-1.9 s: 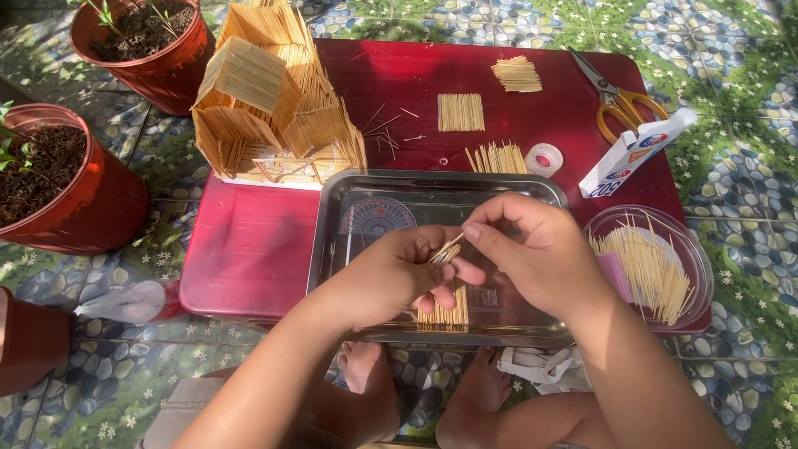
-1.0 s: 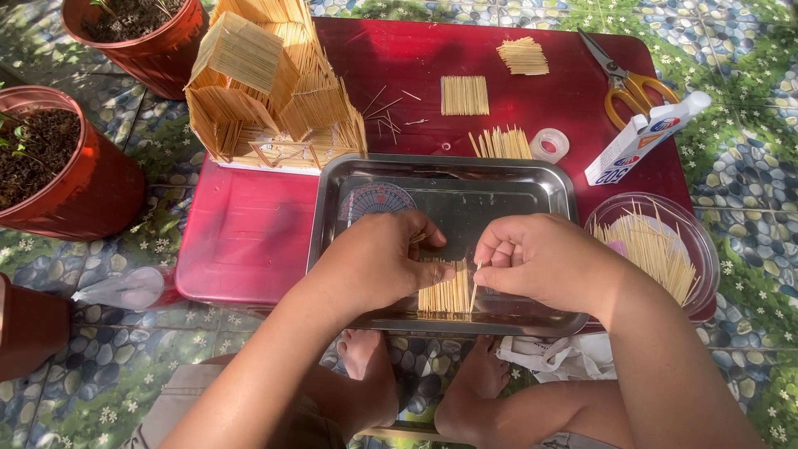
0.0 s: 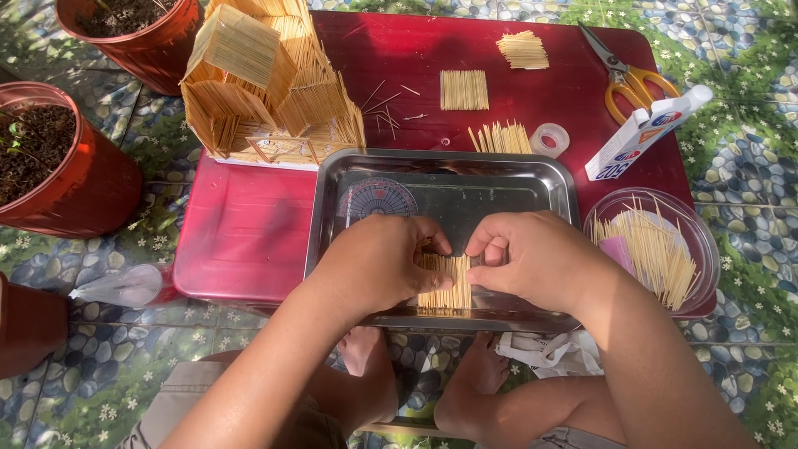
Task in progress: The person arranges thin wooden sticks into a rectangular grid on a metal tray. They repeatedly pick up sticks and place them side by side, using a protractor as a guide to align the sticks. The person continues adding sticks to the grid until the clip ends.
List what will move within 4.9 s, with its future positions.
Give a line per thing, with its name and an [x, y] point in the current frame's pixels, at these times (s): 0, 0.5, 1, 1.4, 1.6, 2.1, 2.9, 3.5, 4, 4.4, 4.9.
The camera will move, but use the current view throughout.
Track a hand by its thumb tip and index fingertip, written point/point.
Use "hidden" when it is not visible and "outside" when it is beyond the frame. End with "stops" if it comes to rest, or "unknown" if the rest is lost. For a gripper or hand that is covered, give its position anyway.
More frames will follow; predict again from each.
bundle of thin wooden sticks: hidden hidden hidden hidden hidden hidden [422, 223] [429, 221] [422, 228] [426, 240] [428, 240]
small bunch of thin wooden sticks: hidden hidden hidden hidden hidden hidden hidden [437, 249] [455, 239] [463, 245] [480, 277]
left hand: [447, 288]/[439, 257] [446, 289]/[441, 259] [444, 288]/[442, 259] [442, 289]/[442, 261] [443, 288]/[441, 261] [444, 290]/[441, 262] [432, 232]/[459, 223] [438, 239]/[462, 212] [444, 248]/[454, 253] [454, 267]/[454, 267] [450, 263]/[452, 257]
right hand: [477, 277]/[473, 262] [481, 277]/[476, 267] [479, 274]/[475, 262] [482, 278]/[476, 259] [484, 293]/[476, 261] [482, 292]/[477, 262] [488, 227]/[475, 211] [462, 241]/[453, 227] [478, 227]/[471, 222] [474, 250]/[466, 237] [490, 270]/[486, 272]

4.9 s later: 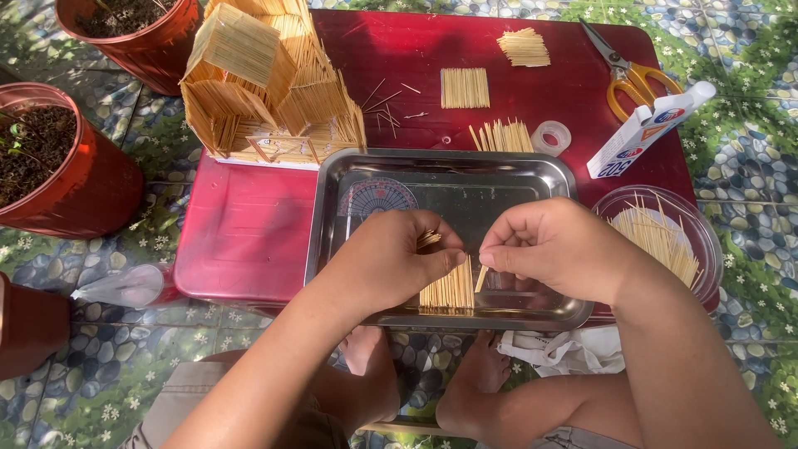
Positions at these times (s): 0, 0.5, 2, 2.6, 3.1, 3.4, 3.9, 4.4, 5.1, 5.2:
bundle of thin wooden sticks: [429, 239] [433, 250] [436, 254] [437, 254] [437, 253] [438, 252] [437, 253] [430, 238] [441, 227] [442, 228]
left hand: [451, 263]/[453, 256] [448, 277]/[452, 252] [454, 287]/[451, 256] [451, 291]/[452, 257] [452, 288]/[451, 259] [453, 288]/[451, 257] [453, 288]/[451, 257] [447, 268]/[452, 243] [460, 245]/[476, 229] [460, 248]/[476, 233]
right hand: [492, 269]/[487, 272] [486, 282]/[487, 261] [484, 290]/[481, 259] [483, 289]/[485, 265] [496, 278]/[505, 305] [494, 279]/[505, 310] [490, 280]/[496, 300] [509, 255]/[503, 252] [460, 226]/[455, 208] [462, 225]/[457, 210]

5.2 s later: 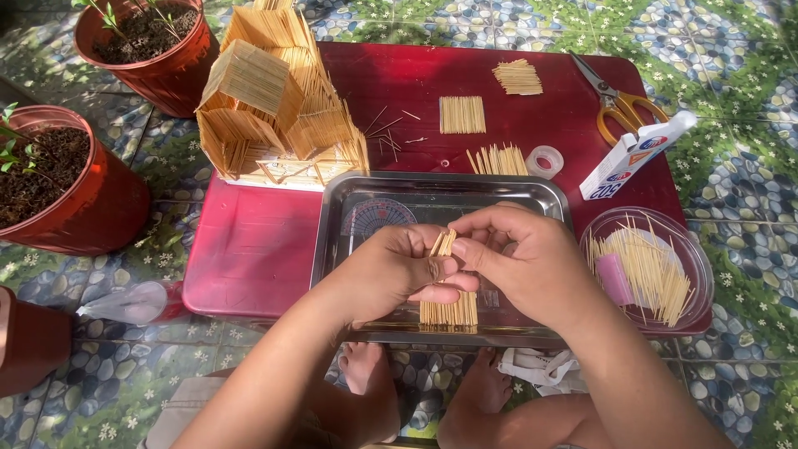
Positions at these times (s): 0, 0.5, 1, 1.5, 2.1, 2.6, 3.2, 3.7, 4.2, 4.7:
bundle of thin wooden sticks: [440, 247] [430, 242] [419, 243] [426, 247] [424, 248] [413, 241] [405, 235] [405, 236] [406, 240] [407, 244]
small bunch of thin wooden sticks: hidden [456, 250] [462, 253] [464, 252] [466, 256] [487, 283] [488, 296] [480, 299] stops
left hand: [458, 266]/[473, 251] [453, 248]/[468, 250] [453, 268]/[459, 264] [461, 260]/[462, 257] [463, 278]/[465, 266] [458, 264]/[452, 257] [443, 254]/[442, 248] [442, 252]/[439, 247] [443, 260]/[438, 253] [438, 264]/[435, 254]
right hand: [459, 244]/[455, 230] [476, 230]/[470, 229] [477, 241]/[468, 235] [477, 240]/[469, 237] [476, 240]/[468, 246] [496, 265]/[486, 270] [493, 292]/[482, 278] [492, 296]/[484, 275] stops

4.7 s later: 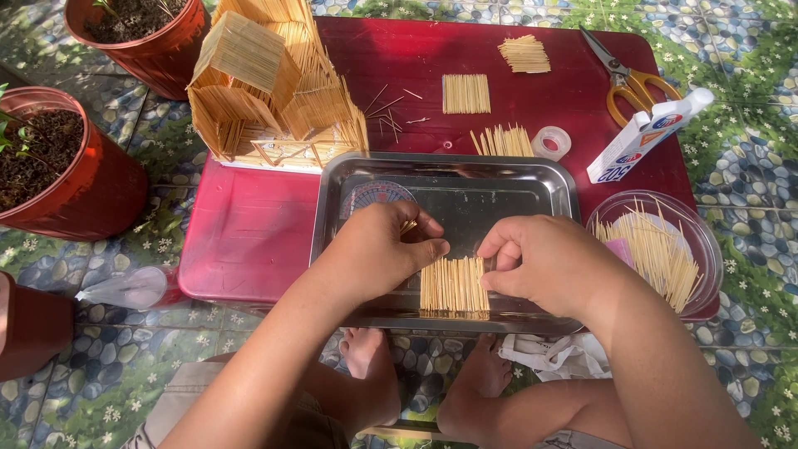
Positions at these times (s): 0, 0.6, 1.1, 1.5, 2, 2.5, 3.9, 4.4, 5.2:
bundle of thin wooden sticks: [408, 227] [412, 232] [412, 231] [412, 231] [409, 226] [402, 201] hidden hidden hidden
clear plastic protractor: [378, 195] [378, 195] [378, 195] [378, 195] [378, 195] hidden [394, 215] [406, 226] [449, 231]
left hand: [439, 248]/[436, 238] [436, 261]/[437, 245] [437, 258]/[436, 243] [438, 255]/[437, 242] [437, 248]/[437, 240] [410, 213]/[433, 210] [388, 236]/[369, 201] [383, 222]/[385, 202] [420, 224]/[421, 222]
right hand: [492, 286]/[485, 265] [493, 288]/[487, 265] [490, 285]/[491, 259] [490, 285]/[489, 260] [494, 284]/[490, 262] [504, 272]/[496, 255] [506, 219]/[494, 216] [483, 228]/[471, 221] [484, 230]/[478, 230]

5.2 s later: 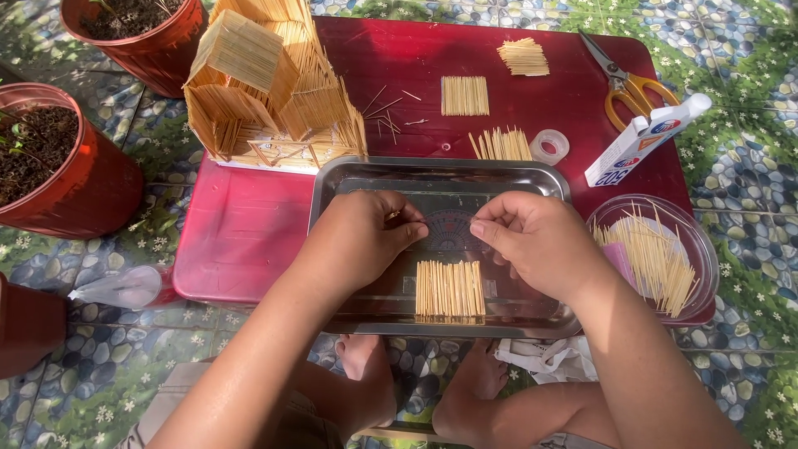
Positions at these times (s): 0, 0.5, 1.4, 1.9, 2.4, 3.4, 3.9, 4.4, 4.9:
bundle of thin wooden sticks: hidden hidden hidden hidden hidden hidden [429, 217] [444, 224] [447, 222]
left hand: [418, 226]/[419, 224] [421, 233]/[421, 230] [425, 249]/[417, 232] [443, 249]/[416, 237] [456, 250]/[412, 234] [427, 214]/[411, 208] [429, 223]/[455, 206] [450, 236]/[459, 197] [448, 232]/[457, 194]
right hand: [481, 233]/[476, 232] [483, 239]/[480, 236] [483, 244]/[481, 235] [483, 243]/[482, 235] [482, 244]/[479, 235] [483, 243]/[480, 235] [500, 205]/[491, 188] [466, 218]/[462, 212] [471, 216]/[467, 219]

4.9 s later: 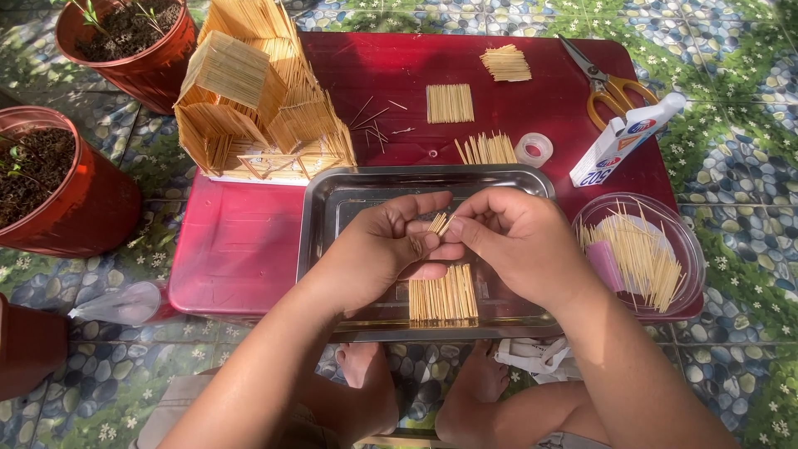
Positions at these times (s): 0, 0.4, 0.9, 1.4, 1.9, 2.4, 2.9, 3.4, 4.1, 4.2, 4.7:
thin wooden stick: hidden [452, 233] [485, 297] [479, 291] stops
left hand: [437, 237]/[445, 199] [441, 244]/[450, 206] [419, 249]/[435, 230] [445, 301]/[444, 257] [456, 308]/[454, 263] stops
right hand: [458, 221]/[454, 224] [464, 228]/[457, 222] [501, 280]/[497, 292] [493, 283]/[486, 277] [493, 278]/[482, 272] [489, 285]/[483, 271] [488, 289]/[488, 273] stops

